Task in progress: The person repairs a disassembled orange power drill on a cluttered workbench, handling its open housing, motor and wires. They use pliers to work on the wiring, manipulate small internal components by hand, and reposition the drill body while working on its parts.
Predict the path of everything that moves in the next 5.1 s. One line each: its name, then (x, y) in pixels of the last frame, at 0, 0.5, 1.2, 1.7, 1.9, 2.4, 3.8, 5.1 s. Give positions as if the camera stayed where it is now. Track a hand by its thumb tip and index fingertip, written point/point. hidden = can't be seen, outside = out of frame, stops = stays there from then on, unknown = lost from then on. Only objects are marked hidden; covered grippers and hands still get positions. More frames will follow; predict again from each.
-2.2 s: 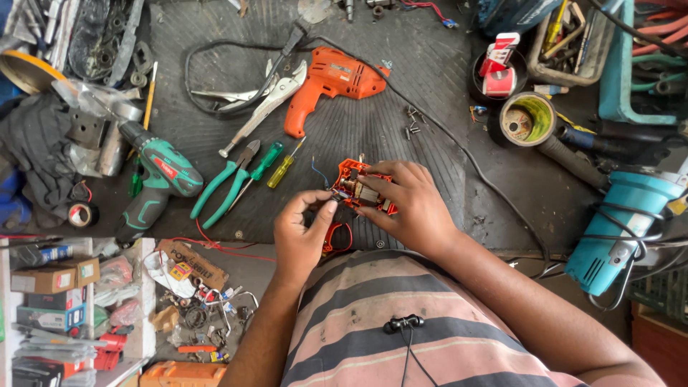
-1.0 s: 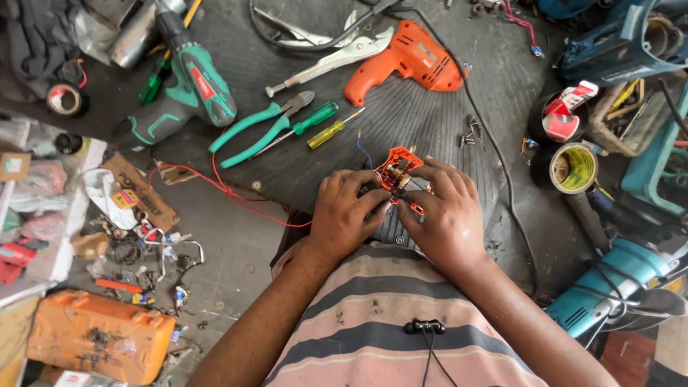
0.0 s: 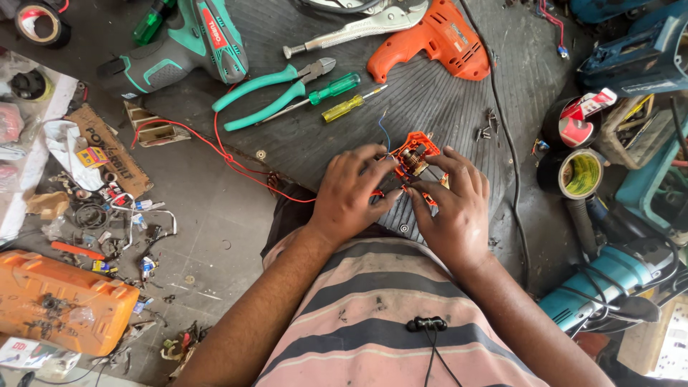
open orange drill housing with motor and wires: (416, 170) (416, 170) (424, 173) (418, 176) (417, 182) (405, 195) (426, 226) (431, 225)
left hand: (397, 194)/(394, 162) (393, 202)/(386, 141) (397, 203)/(389, 163) (389, 205)/(381, 160) (386, 201)/(372, 173) (381, 203)/(358, 188) (402, 238)/(394, 234) (401, 256)/(402, 197)
right hand: (410, 194)/(412, 184) (415, 193)/(417, 183) (421, 195)/(425, 187) (411, 205)/(416, 196) (406, 209)/(414, 202) (391, 222)/(401, 212) (418, 257)/(424, 207) (414, 251)/(430, 203)

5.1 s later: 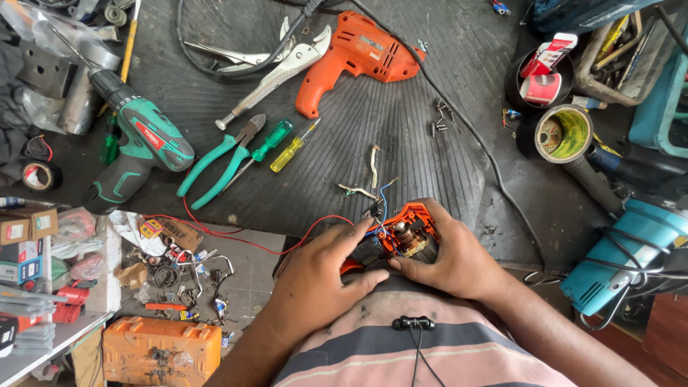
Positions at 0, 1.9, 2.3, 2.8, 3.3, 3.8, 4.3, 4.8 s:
open orange drill housing with motor and wires: (404, 235) (400, 210) (398, 206) (390, 198) (384, 194) (378, 192) (384, 190) (385, 190)
left hand: (379, 276)/(366, 218) (353, 195)/(349, 183) (372, 176)/(373, 161) (367, 183)/(368, 170) (353, 190)/(355, 173) (341, 188)/(345, 182) (360, 191)/(351, 180) (357, 207)/(354, 184)
right hand: (394, 265)/(403, 211) outside (410, 236)/(446, 189) (408, 231)/(423, 185) (398, 226)/(404, 175) (378, 218)/(377, 180) (375, 222)/(371, 206) (365, 238)/(367, 209)

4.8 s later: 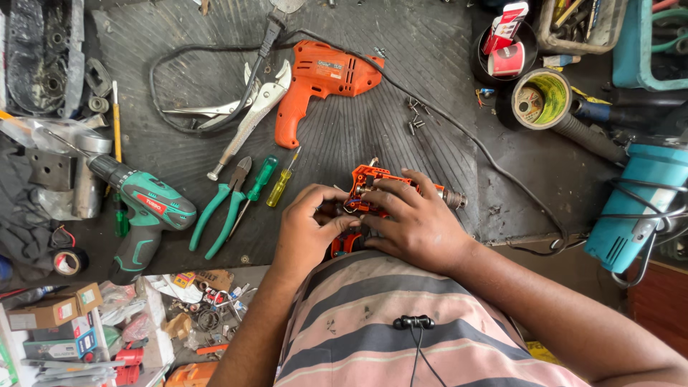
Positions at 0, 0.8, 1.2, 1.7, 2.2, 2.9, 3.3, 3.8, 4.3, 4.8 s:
open orange drill housing with motor and wires: (378, 197) (390, 200) (394, 204) (385, 197) (379, 195) stops
left hand: (356, 219)/(347, 198) (353, 231)/(335, 204) (364, 221)/(339, 182) (345, 194)/(347, 185) (340, 219)/(338, 198) (352, 215)/(361, 195) (351, 210)/(346, 196) (352, 217)/(340, 207) (358, 219)/(347, 209) (347, 221)/(351, 213)
right hand: (371, 247)/(365, 220) (366, 243)/(370, 220) (368, 263)/(370, 238) (379, 229)/(378, 212) (367, 238)/(354, 211) (392, 230)/(389, 214) (380, 222)/(375, 207) (379, 230)/(371, 209) (383, 223)/(370, 208) (386, 231)/(386, 218)

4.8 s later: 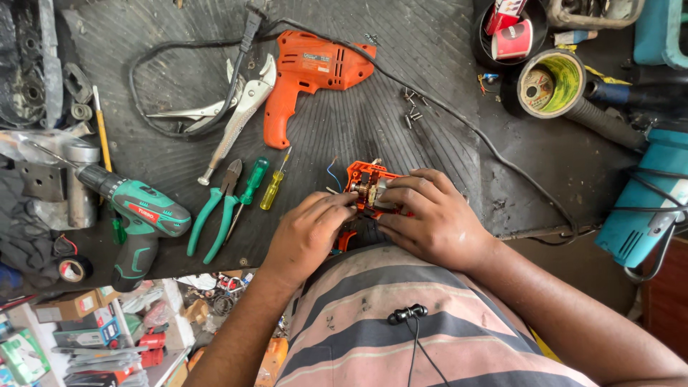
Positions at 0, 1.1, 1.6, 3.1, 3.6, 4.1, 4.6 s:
left hand: (344, 220)/(347, 213) (358, 221)/(354, 191) (358, 218)/(353, 193) (349, 215)/(339, 182) (351, 222)/(355, 187) (345, 215)/(335, 179) (348, 216)/(352, 189)
right hand: (383, 230)/(383, 218) (382, 221)/(378, 203) (367, 225)/(366, 205) stops

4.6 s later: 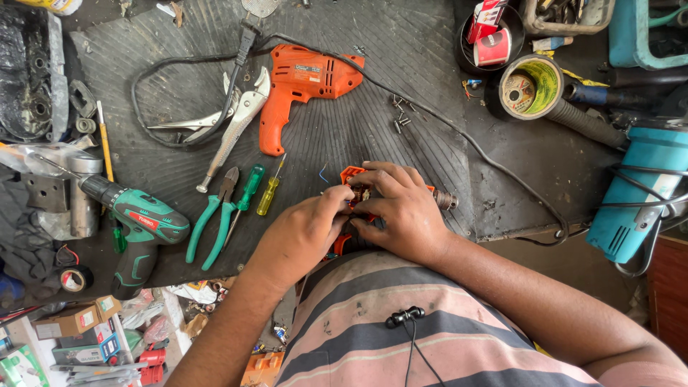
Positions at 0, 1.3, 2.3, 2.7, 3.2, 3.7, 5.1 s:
left hand: (342, 220)/(344, 193) (343, 218)/(355, 204) (348, 214)/(361, 199) (349, 214)/(366, 192) (345, 208)/(360, 193) (344, 212)/(357, 193) (341, 204)/(332, 205)
right hand: (360, 229)/(356, 211) (382, 222)/(383, 188) (380, 223)/(381, 188) (379, 222)/(381, 189) (376, 220)/(378, 185) (376, 219)/(378, 183) (358, 235)/(352, 204)

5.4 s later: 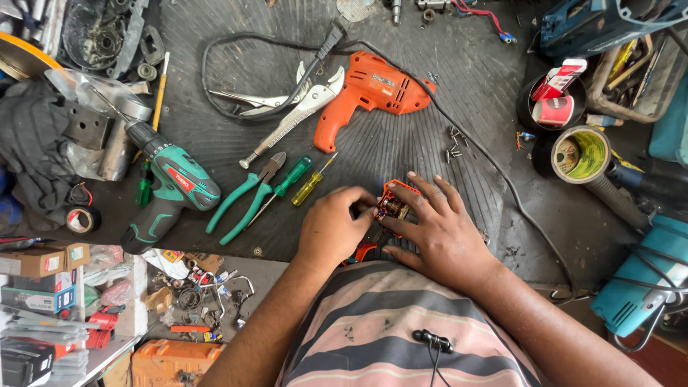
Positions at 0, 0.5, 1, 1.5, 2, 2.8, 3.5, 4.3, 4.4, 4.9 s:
left hand: (373, 211)/(371, 206) (367, 224)/(367, 212) (373, 217)/(367, 208) (348, 223)/(350, 202) (357, 244)/(355, 237) (359, 245)/(355, 239) (362, 241)/(352, 236) (370, 222)/(376, 186) (380, 209)/(384, 188) (357, 226)/(375, 215)
right hand: (388, 253)/(383, 220) (389, 253)/(383, 221) (389, 253)/(382, 219) (386, 253)/(385, 216) (385, 256)/(385, 216) (374, 256)/(364, 224) (375, 256)/(362, 220) (375, 264)/(384, 225) (369, 262)/(382, 224) (373, 252)/(390, 224)

